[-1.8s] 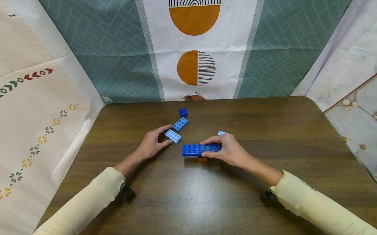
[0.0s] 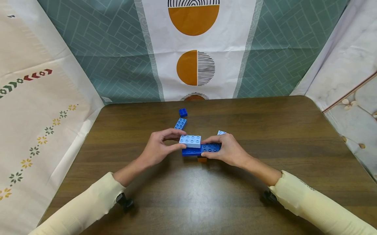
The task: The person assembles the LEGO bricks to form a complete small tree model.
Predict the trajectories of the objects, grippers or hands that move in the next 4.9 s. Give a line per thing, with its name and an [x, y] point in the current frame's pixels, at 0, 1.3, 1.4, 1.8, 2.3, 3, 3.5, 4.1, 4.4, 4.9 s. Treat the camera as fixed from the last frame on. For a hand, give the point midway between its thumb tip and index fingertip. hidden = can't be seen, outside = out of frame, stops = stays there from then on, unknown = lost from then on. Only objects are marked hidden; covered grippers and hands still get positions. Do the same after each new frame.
pale blue 2x4 brick: [190, 141] [196, 146] stops
left hand: [184, 141] [190, 148] [190, 149] [191, 149] [191, 149] [191, 149] [192, 149] [195, 149] stops

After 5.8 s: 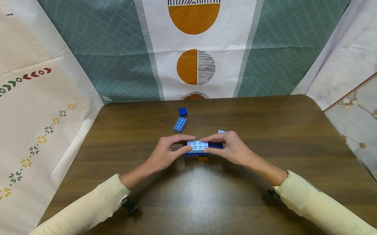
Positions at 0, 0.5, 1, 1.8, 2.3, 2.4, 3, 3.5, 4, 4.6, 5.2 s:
pale blue 2x2 brick: [221, 132] [221, 132] [221, 132] [221, 132] [221, 132] [221, 132] [221, 132] [221, 132] [220, 133] [221, 131] [213, 138]
right hand: [201, 147] [201, 147] [201, 147] [201, 147] [209, 138] [215, 132] [223, 129] [221, 133] [220, 134] [222, 132] [216, 139]

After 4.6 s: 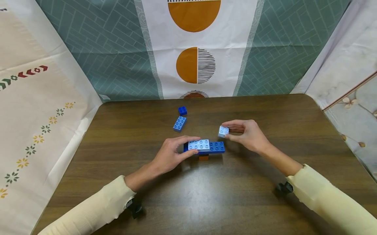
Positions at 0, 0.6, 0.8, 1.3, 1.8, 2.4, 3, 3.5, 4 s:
pale blue 2x2 brick: [223, 131] [217, 138] [216, 141] stops
right hand: [222, 131] [216, 138] [215, 141] [213, 144] [213, 146] [205, 145] stops

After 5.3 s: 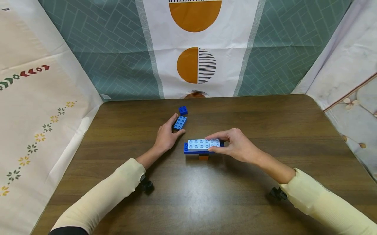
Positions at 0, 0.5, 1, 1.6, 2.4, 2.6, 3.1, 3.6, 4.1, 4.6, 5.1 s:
medium blue 2x4 brick: [180, 123] [180, 123] [183, 125] [192, 132] [203, 141] stops
left hand: [179, 121] [179, 122] [180, 125] [187, 132] [197, 140] [198, 140] stops

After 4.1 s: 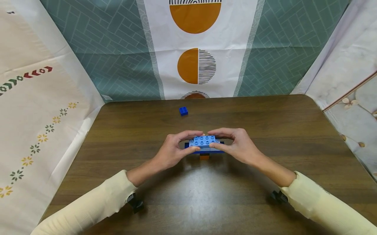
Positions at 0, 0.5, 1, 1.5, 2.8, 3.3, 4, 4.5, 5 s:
left hand: [199, 142] [199, 142] [199, 142] [198, 142] [191, 130] [175, 107] [180, 109] [181, 110] [183, 113]

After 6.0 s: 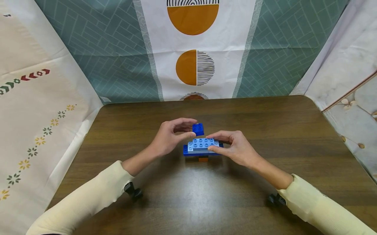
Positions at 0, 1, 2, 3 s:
dark blue 2x2 brick: [198, 129] [202, 140] stops
left hand: [194, 129] [200, 142] stops

